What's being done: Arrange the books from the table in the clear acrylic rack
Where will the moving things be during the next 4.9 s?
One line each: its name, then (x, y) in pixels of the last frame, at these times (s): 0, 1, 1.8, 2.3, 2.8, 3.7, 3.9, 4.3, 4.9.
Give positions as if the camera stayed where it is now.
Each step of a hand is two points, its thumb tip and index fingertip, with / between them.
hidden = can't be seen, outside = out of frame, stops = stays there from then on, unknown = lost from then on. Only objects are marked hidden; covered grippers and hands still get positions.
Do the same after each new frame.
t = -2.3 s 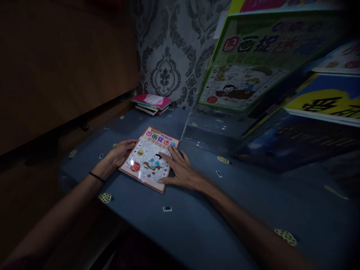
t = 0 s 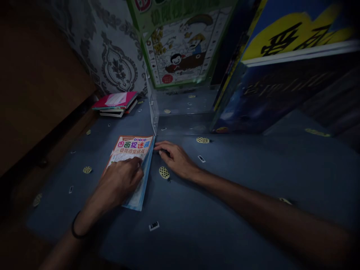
orange-brown hidden-picture book: (129, 168) (125, 167) (125, 168) (130, 171) (124, 175) (128, 180) (134, 182) (136, 180) (133, 182)
left hand: (139, 166)/(141, 165) (150, 176)/(145, 164) (140, 213)/(146, 197) (115, 167)/(114, 154) (111, 158)/(111, 156) (103, 185)/(111, 177) (112, 186)/(120, 186) stops
right hand: (160, 151)/(150, 151) (147, 151)/(145, 142) (144, 156)/(146, 141) (140, 194)/(140, 165) (140, 194)/(140, 168) (154, 171)/(142, 172) (159, 179)/(149, 179) (133, 163)/(130, 153) (149, 188)/(145, 169)

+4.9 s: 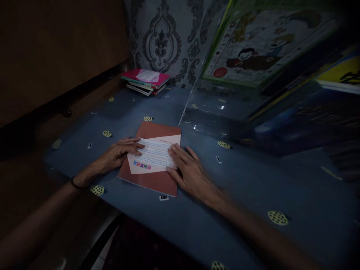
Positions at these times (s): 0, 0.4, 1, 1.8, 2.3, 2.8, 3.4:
orange-brown hidden-picture book: (153, 157) (153, 155) (152, 157) (152, 154) (151, 155) (173, 124) (194, 115)
left hand: (135, 154)/(141, 155) (135, 155)/(140, 155) (132, 153)/(137, 151) (128, 152)/(134, 149) (127, 154)/(134, 148) (148, 115)/(150, 126) (170, 88)/(164, 117)
right hand: (167, 166)/(165, 150) (155, 203)/(150, 175) (160, 211)/(154, 169) (178, 168)/(172, 159) (179, 173)/(170, 162) (209, 137)/(197, 147) (222, 124)/(207, 117)

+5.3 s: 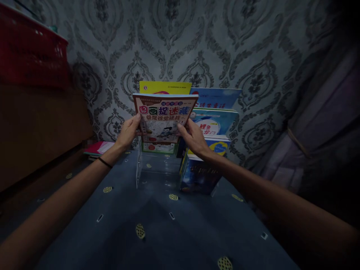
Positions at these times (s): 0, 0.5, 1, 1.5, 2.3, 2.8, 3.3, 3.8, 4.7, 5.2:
orange-brown hidden-picture book: (163, 120) (160, 129) stops
left hand: (141, 112)/(148, 119) (143, 121)/(143, 130) (143, 126)/(142, 131) (143, 125)/(142, 128) (145, 126)/(143, 130) (146, 125)/(141, 130) (144, 128)/(144, 130) stops
right hand: (177, 123)/(174, 120) (177, 129)/(175, 125) (179, 127)/(177, 119) (180, 128)/(180, 111) (170, 142)/(168, 132) (170, 143)/(168, 135) (170, 147)/(168, 138) (170, 148)/(168, 140) (167, 145)/(174, 133) (166, 144)/(172, 137)

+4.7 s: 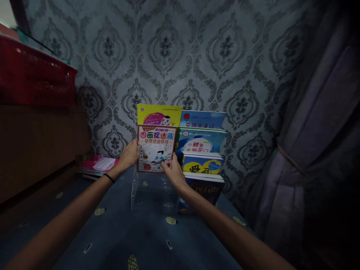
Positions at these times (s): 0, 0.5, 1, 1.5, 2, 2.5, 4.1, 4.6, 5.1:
left hand: (139, 146)/(139, 147) (139, 146)/(139, 146) (140, 146)/(139, 146) (140, 147)/(139, 147) (139, 148)/(139, 147) (140, 147)/(139, 147) (141, 148)/(144, 141) (139, 149)/(141, 141) unknown

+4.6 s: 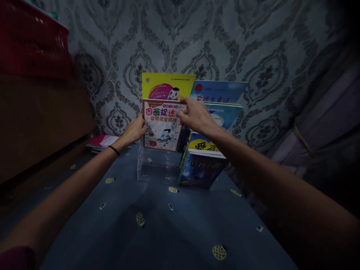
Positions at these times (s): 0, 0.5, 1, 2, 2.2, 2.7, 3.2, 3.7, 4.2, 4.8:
pink hidden-picture book: (106, 140) (106, 140) (106, 140) (108, 142) (109, 142) (110, 142) (105, 154) (113, 206) (118, 212) (118, 211)
right hand: (179, 112)/(179, 102) (180, 116)/(179, 104) (183, 122)/(183, 116) (142, 209)/(136, 202) (141, 205)/(136, 205) (142, 205)/(136, 206) (142, 205)/(135, 207) (138, 207)/(129, 205) (126, 214)/(122, 201) (135, 210)/(137, 193)

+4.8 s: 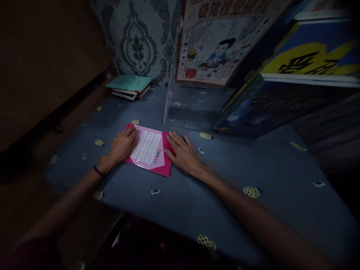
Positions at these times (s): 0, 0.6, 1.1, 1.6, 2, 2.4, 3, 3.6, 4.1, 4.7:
pink hidden-picture book: (148, 149) (147, 148) (160, 160) (156, 161) (149, 164) (148, 171) (145, 171) (149, 166) (151, 164) (153, 163)
left hand: (139, 138)/(140, 132) (149, 168)/(151, 158) (144, 152)/(135, 166) (130, 129)/(137, 138) (131, 139)/(133, 140) (134, 142)/(137, 136) (133, 141)/(137, 137) (134, 141)/(139, 137) (136, 141)/(140, 137) (147, 138)/(153, 133)
right hand: (164, 149)/(165, 136) (166, 170)/(160, 160) (172, 166)/(171, 160) (175, 164)/(169, 160) (170, 162)/(171, 145) (163, 184)/(159, 166) (160, 197)/(160, 187) (149, 156)/(140, 147) (169, 142)/(165, 133) (173, 141)/(166, 133)

